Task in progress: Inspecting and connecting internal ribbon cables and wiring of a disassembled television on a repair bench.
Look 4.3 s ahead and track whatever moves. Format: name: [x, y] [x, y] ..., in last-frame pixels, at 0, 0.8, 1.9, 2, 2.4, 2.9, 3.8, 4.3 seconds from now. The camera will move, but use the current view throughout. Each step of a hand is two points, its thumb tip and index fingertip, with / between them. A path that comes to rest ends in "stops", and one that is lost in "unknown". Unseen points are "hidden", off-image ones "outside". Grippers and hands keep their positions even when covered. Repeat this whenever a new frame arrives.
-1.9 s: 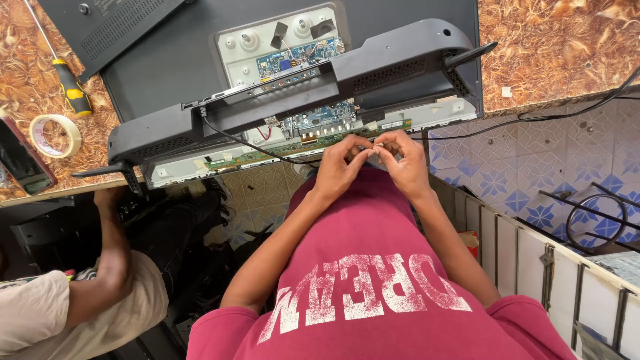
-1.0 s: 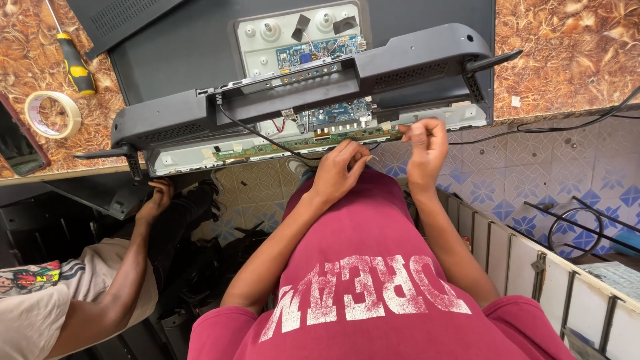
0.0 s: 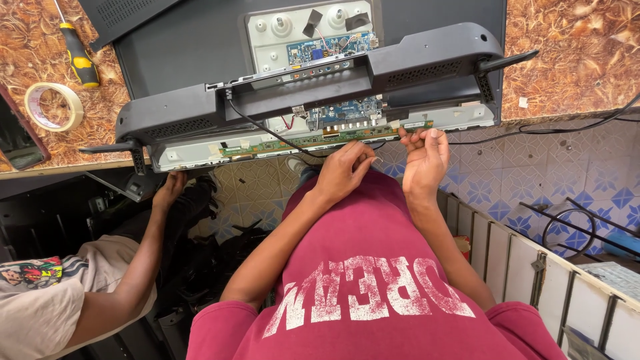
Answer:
right hand: [437, 132]/[424, 137] [435, 131]/[422, 136] [418, 126]/[406, 134] [421, 125]/[407, 134] [416, 127]/[404, 136] [399, 127]/[405, 117] [410, 129]/[411, 121] [399, 123]/[402, 120]

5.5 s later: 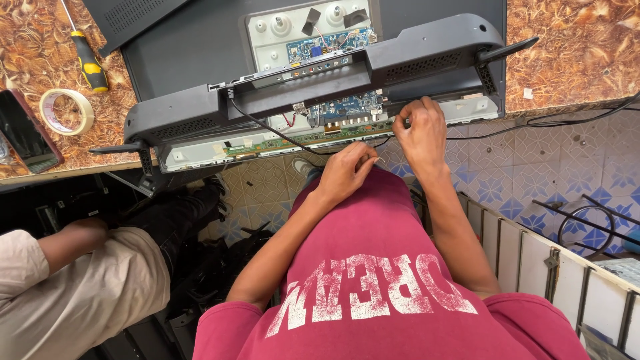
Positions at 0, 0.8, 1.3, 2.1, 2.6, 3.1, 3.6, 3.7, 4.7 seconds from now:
small piece of masking tape: [397, 120] [412, 121] [446, 117] [433, 123] [429, 122] [428, 124] [428, 123] [429, 123] [435, 124]
small piece of masking tape: [381, 159] [382, 159] [393, 166] [391, 163] stops
left hand: [374, 159]/[375, 157] [375, 158]/[374, 155] [390, 163]/[386, 162] [389, 159]/[384, 158] stops
right hand: [399, 120]/[404, 121] [414, 124]/[420, 125] [449, 115]/[459, 109] [435, 122]/[438, 118] [431, 120]/[436, 117] [430, 122]/[434, 120] [431, 123]/[435, 120] [432, 121]/[436, 119] [438, 122]/[440, 118]

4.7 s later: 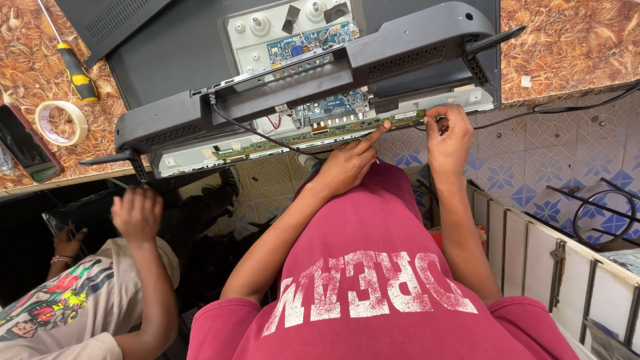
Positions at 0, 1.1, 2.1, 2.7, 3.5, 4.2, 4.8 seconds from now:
small piece of masking tape: [426, 119] [423, 117] [423, 122] [422, 121] [440, 118] [436, 118] [433, 122]
small piece of masking tape: [378, 162] [375, 167] [211, 173] [263, 167] hidden hidden hidden
left hand: [375, 158]/[372, 157] [372, 164]/[369, 164] [209, 174]/[209, 175] [259, 170]/[259, 169] [397, 151]/[392, 152] stops
right hand: [429, 117]/[430, 113] [426, 112]/[430, 111] [421, 113]/[430, 118] [426, 118]/[427, 118] [442, 114]/[445, 108] [438, 114]/[438, 111] [435, 119]/[435, 117]

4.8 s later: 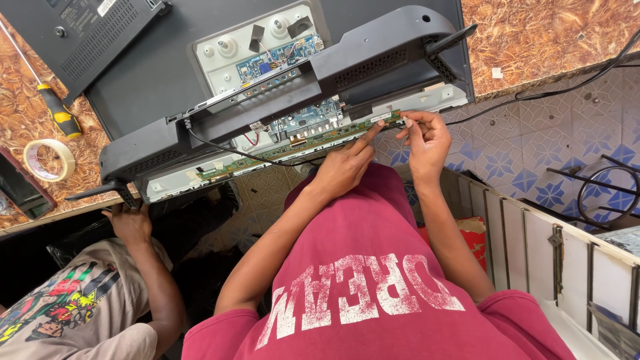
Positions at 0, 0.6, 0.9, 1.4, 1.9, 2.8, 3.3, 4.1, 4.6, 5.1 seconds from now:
small piece of masking tape: [408, 122] [410, 122] [405, 122] [400, 119] [400, 118] [401, 117] [404, 114] [401, 116] [404, 117] [424, 106]
left hand: [372, 155]/[368, 156] [365, 157]/[366, 153] [363, 158]/[366, 153] [361, 159]/[364, 153] [362, 159]/[365, 153] [361, 160]/[364, 155] [361, 161]/[364, 156] [359, 161]/[363, 156] [360, 162]/[363, 159] [328, 224]/[323, 224]
right hand: [410, 118]/[409, 117] [413, 117]/[413, 116] [408, 118]/[409, 110] [404, 117]/[406, 114] [403, 116]/[406, 112] [400, 113]/[411, 113] [406, 111]/[414, 113] [404, 118]/[410, 117] [408, 116]/[412, 117] [424, 100]/[428, 104]

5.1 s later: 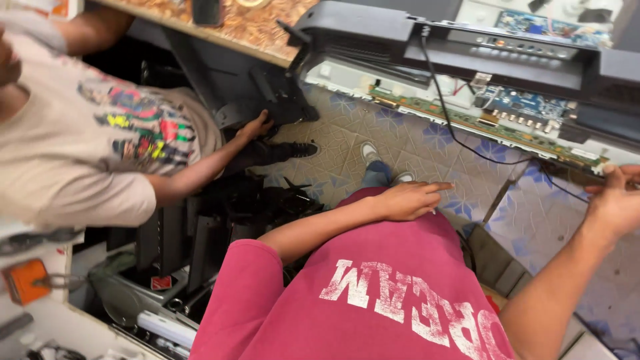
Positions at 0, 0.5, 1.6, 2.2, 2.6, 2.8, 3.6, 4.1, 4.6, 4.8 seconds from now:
small piece of masking tape: [607, 170] hidden [328, 249] [327, 270] [322, 270] [319, 269] [344, 250] [339, 251] [368, 254] [393, 245]
left hand: [433, 209]/[429, 206] [408, 227]/[405, 226] [329, 248]/[332, 248] [330, 270]/[331, 264] [320, 265]/[322, 264] [316, 265]/[319, 263] [342, 253]/[347, 243] [336, 252]/[339, 250] [363, 257]/[364, 256] [388, 248]/[388, 247]
right hand: [613, 165]/[615, 171] [588, 223]/[586, 210] [329, 254]/[328, 247] [329, 273]/[330, 275] [321, 274]/[324, 277] [319, 273]/[321, 274] [348, 252]/[347, 247] [340, 254]/[342, 253] [368, 252]/[368, 253] [391, 242]/[389, 242]

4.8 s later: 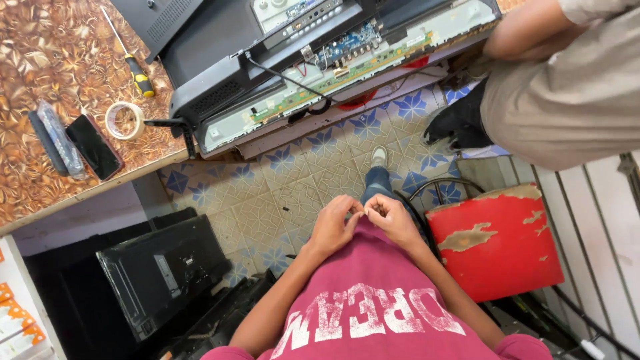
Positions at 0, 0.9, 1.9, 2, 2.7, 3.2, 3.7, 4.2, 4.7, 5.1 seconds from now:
small piece of masking tape: [366, 210] [433, 114] [449, 60] [444, 48] [443, 31] [438, 36] [430, 31] [431, 33] [431, 35] [430, 38]
left hand: [362, 214]/[361, 212] [442, 101]/[439, 103] [418, 84]/[414, 86] [418, 85]/[416, 83] [434, 57]/[434, 52] [432, 64]/[432, 66] [420, 76]/[425, 71] stops
right hand: [366, 210]/[365, 212] [434, 113]/[429, 114] [452, 61]/[450, 58] [453, 49]/[449, 45] [453, 29]/[447, 22] [445, 31]/[448, 20] [439, 35]/[438, 22] [438, 32]/[439, 23] [437, 34]/[438, 25] [433, 34]/[437, 26]

